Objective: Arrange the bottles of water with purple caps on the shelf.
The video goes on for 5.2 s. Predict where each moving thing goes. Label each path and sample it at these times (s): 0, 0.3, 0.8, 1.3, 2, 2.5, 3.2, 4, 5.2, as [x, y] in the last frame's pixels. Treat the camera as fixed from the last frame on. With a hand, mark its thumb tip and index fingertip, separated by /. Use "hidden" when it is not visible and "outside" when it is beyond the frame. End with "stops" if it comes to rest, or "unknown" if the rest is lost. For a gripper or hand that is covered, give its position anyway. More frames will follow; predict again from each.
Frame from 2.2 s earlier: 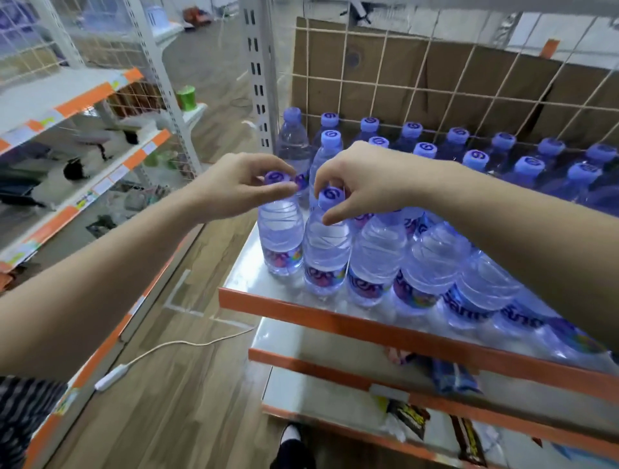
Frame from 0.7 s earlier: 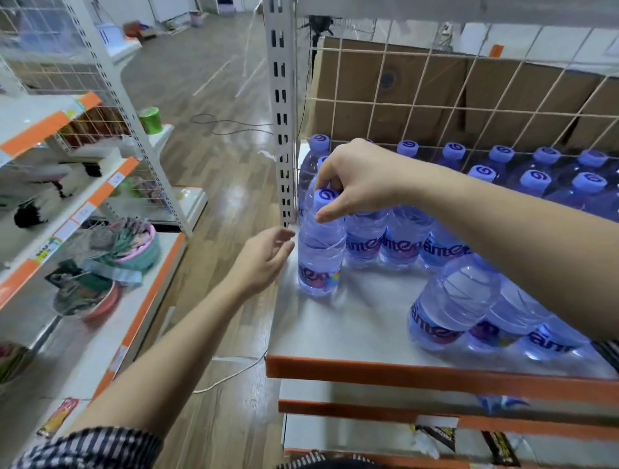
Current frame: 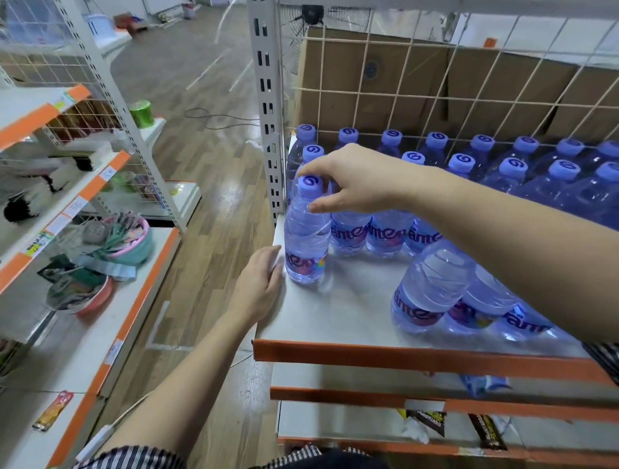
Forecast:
purple-capped water bottle: [431, 285] [431, 285] [431, 285] [417, 265] [355, 235] [361, 238] [368, 242] stops
purple-capped water bottle: [482, 298] [482, 298] [490, 284] [462, 268] [397, 235] [403, 238] [397, 249] stops
purple-capped water bottle: [527, 319] [527, 319] [527, 319] [527, 319] [527, 319] [527, 319] [527, 319] [493, 260] [470, 241]
purple-capped water bottle: [588, 309] [588, 309] [588, 309] [588, 309] [588, 309] [588, 309] [588, 309] [549, 252] [498, 244]
left hand: [277, 264]/[278, 247] [269, 187]/[260, 160] [499, 257]/[475, 218] [456, 231]/[428, 202] [373, 213]/[366, 184] [390, 212]/[355, 188] [610, 229]/[588, 222] [552, 220]/[513, 206] [502, 208]/[465, 191]
right hand: [307, 204]/[298, 177] [375, 173]/[367, 160] [542, 251]/[523, 232] [485, 238]/[482, 219] [400, 198]/[404, 181] [414, 204]/[405, 178] outside [594, 215]/[588, 198] [520, 208]/[532, 196]

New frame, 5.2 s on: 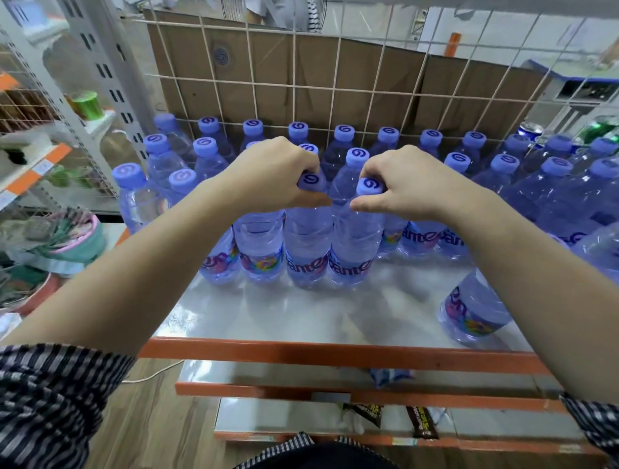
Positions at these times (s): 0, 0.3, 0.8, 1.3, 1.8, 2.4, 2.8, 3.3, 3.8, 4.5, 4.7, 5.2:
purple-capped water bottle: [143, 205] [143, 205] [143, 205] [143, 205] [151, 231] [163, 230] stops
purple-capped water bottle: [259, 237] [259, 237] [261, 232] [258, 230] [256, 231] [258, 222] stops
purple-capped water bottle: [479, 305] [479, 305] [479, 305] [479, 305] [479, 305] [479, 305] [479, 305] [479, 305] [442, 256] [404, 240] stops
purple-capped water bottle: hidden hidden hidden hidden hidden hidden outside outside outside [489, 247] [488, 245] [478, 243]
left hand: [330, 198]/[299, 181] [295, 202]/[291, 174] [272, 193]/[241, 174] [254, 189]/[242, 168] [143, 174]/[149, 163] [197, 140]/[188, 127] [475, 200]/[469, 179] [584, 256]/[538, 233] [503, 214]/[465, 209] [448, 207]/[418, 186] [450, 207]/[415, 182] [442, 205]/[440, 182]
right hand: [348, 198]/[369, 186] [343, 198]/[357, 181] [300, 192]/[303, 175] [298, 188]/[297, 175] [243, 176]/[245, 165] [288, 164]/[281, 137] [518, 193]/[509, 182] outside [596, 231]/[616, 220] [472, 218]/[466, 191] [477, 217]/[469, 187] [474, 216]/[469, 185]

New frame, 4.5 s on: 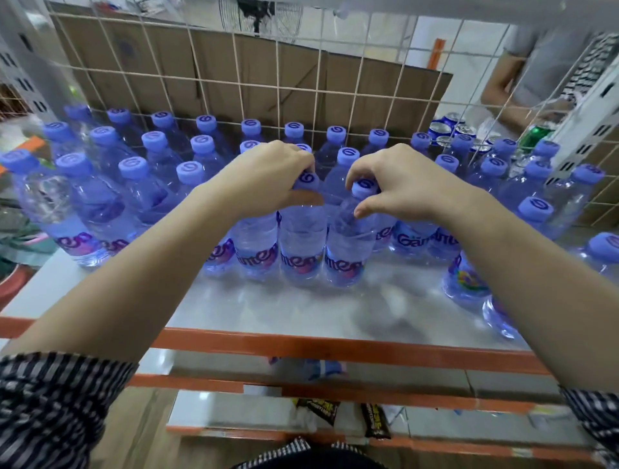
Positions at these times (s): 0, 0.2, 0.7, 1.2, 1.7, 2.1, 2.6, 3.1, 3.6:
purple-capped water bottle: [303, 232] [302, 232] [301, 233] [297, 217] stops
purple-capped water bottle: [350, 237] [353, 235] [350, 233] [379, 244] stops
purple-capped water bottle: [481, 261] [481, 261] [481, 261] [481, 261] [481, 261] [452, 250] [394, 243] stops
purple-capped water bottle: [513, 308] [513, 308] [513, 308] [513, 308] [508, 282] [486, 260] [425, 241] stops
left hand: [325, 199]/[298, 177] [325, 198]/[295, 174] [316, 196]/[320, 174] [438, 173]/[423, 175] [553, 227]/[544, 181] [494, 216]/[473, 197] [442, 208]/[411, 181] [434, 206]/[420, 181] [435, 209]/[412, 182]
right hand: [348, 210]/[346, 184] [354, 209]/[350, 180] [354, 209]/[352, 179] [548, 184]/[544, 167] [595, 270]/[598, 246] [553, 234]/[561, 224] [487, 212]/[461, 195] [462, 202]/[466, 185] [458, 206]/[462, 187]

